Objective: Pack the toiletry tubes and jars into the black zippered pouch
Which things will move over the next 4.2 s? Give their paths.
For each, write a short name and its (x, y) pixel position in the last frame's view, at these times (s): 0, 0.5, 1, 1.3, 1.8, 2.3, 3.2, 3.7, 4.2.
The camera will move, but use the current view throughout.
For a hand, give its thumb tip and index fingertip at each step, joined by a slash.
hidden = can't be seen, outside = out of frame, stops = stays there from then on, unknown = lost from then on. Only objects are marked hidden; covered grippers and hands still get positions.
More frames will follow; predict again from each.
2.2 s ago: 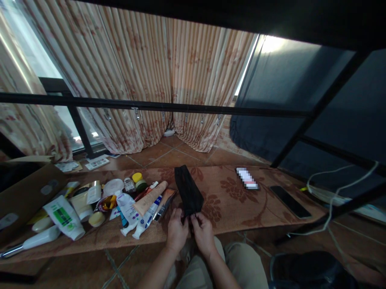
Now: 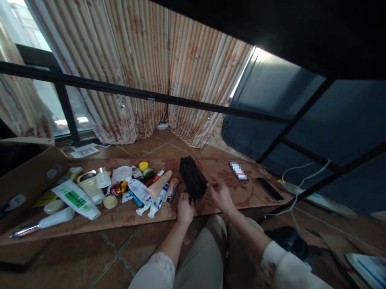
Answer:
black zippered pouch: (192, 177) (193, 178) (192, 178) (195, 177) (194, 180) (203, 173) (209, 177) (208, 182) (204, 182)
left hand: (191, 200)/(192, 198) (191, 199)/(191, 198) (190, 199)/(191, 196) (190, 199)/(191, 196) (186, 190)/(185, 179) (202, 182)/(203, 183) (206, 183)/(207, 182) (207, 200)/(210, 193) (174, 201)/(172, 192)
right hand: (210, 184)/(211, 177) (213, 184)/(210, 180) (214, 180)/(212, 179) (206, 179)/(201, 175) (200, 174)/(191, 173) (204, 164)/(200, 164) (203, 169)/(201, 171) (208, 195)/(202, 175) (205, 193)/(200, 177)

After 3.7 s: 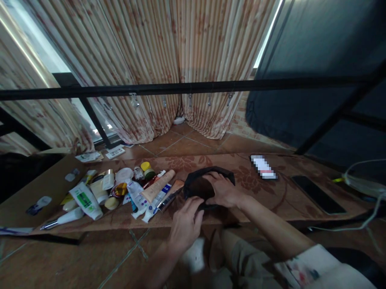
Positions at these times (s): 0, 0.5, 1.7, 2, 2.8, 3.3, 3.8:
black zippered pouch: (207, 187) (204, 185) (206, 178) stops
shiny rose-silver tube: (171, 195) (172, 193) (173, 188) stops
left hand: (201, 212)/(206, 203) (170, 206)/(168, 196) (180, 202)/(177, 194) (180, 199)/(178, 196) (180, 198)/(178, 196) (175, 194)/(178, 194) (175, 194)/(177, 195)
right hand: (208, 203)/(203, 177) (205, 199)/(200, 179) (210, 187)/(205, 184) (210, 186)/(206, 187) stops

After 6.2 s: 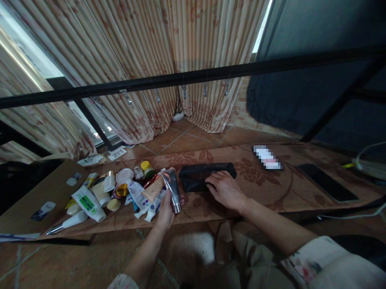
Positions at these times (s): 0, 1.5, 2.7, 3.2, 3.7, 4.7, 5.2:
left hand: (169, 191)/(178, 194) (179, 195)/(177, 193) (176, 193)/(177, 193) (172, 191)/(178, 193) (170, 190)/(177, 193) (174, 193)/(176, 189) (178, 197)/(175, 188)

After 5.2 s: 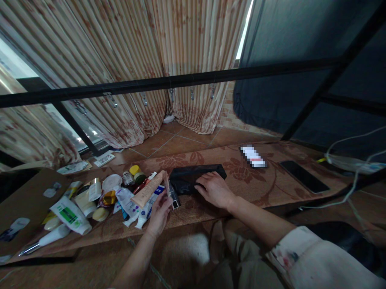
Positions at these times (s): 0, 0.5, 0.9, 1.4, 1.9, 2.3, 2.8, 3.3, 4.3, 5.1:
black zippered pouch: (195, 178) (195, 178) (195, 177) (195, 178) (195, 177) (196, 177) (197, 178) (201, 175) (192, 178) (189, 184)
left hand: (170, 199)/(168, 191) (172, 200)/(169, 190) (173, 200)/(169, 190) (176, 203)/(174, 193) (179, 207)/(175, 201) (182, 207)/(178, 203) (182, 206)/(178, 201) (182, 206)/(179, 201) (181, 206)/(178, 201) (179, 202)/(175, 195)
right hand: (196, 186)/(198, 186) (196, 186)/(198, 187) (196, 186)/(198, 187) (196, 187)/(198, 187) (197, 184)/(199, 185) (196, 181)/(199, 178) (204, 187)/(207, 187) (199, 182)/(199, 179) (197, 190)/(192, 192) (191, 201)/(189, 198)

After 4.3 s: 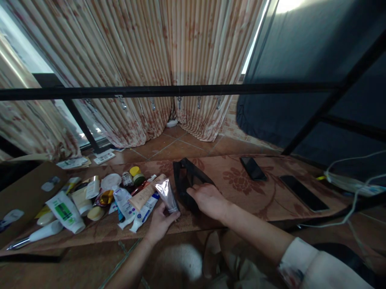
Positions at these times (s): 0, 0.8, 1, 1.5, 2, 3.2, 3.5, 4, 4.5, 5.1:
black zippered pouch: (192, 184) (189, 190) (193, 187) (192, 187) (191, 188) (192, 192) (192, 192) (191, 192) (191, 188) (198, 186)
round pink jar: (111, 182) (111, 182) (111, 182) (111, 182) (111, 182) (111, 182) (111, 182) (113, 179) (135, 191) (175, 213)
left hand: (179, 212)/(176, 206) (177, 208)/(174, 200) (174, 205)/(173, 200) (171, 205)/(173, 201) (176, 209)/(175, 201) (148, 217)/(144, 208) (118, 215)/(112, 208) (121, 180)/(110, 174) unknown
right hand: (196, 197)/(191, 198) (189, 207)/(187, 204) (192, 201)/(190, 200) (194, 206)/(189, 203) (192, 205)/(190, 202) (191, 205)/(190, 204) (190, 205)/(189, 205) (190, 204)/(190, 204) (191, 203)/(189, 203) (198, 201)/(194, 196)

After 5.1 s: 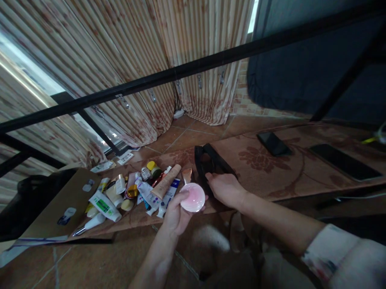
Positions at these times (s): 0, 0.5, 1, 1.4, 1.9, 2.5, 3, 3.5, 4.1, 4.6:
round pink jar: (192, 197) (203, 195) (188, 192) stops
crumpled white and lilac tube: (147, 193) (147, 193) (147, 193) (147, 193) (147, 193) (140, 184) stops
left hand: (187, 189)/(196, 187) (202, 194)/(198, 189) (180, 192)/(177, 186) (160, 208)/(149, 199) (154, 201)/(147, 193) (144, 193)/(138, 191) (163, 211)/(145, 199) (156, 208)/(139, 198) (154, 206)/(138, 198) (171, 207)/(162, 194)

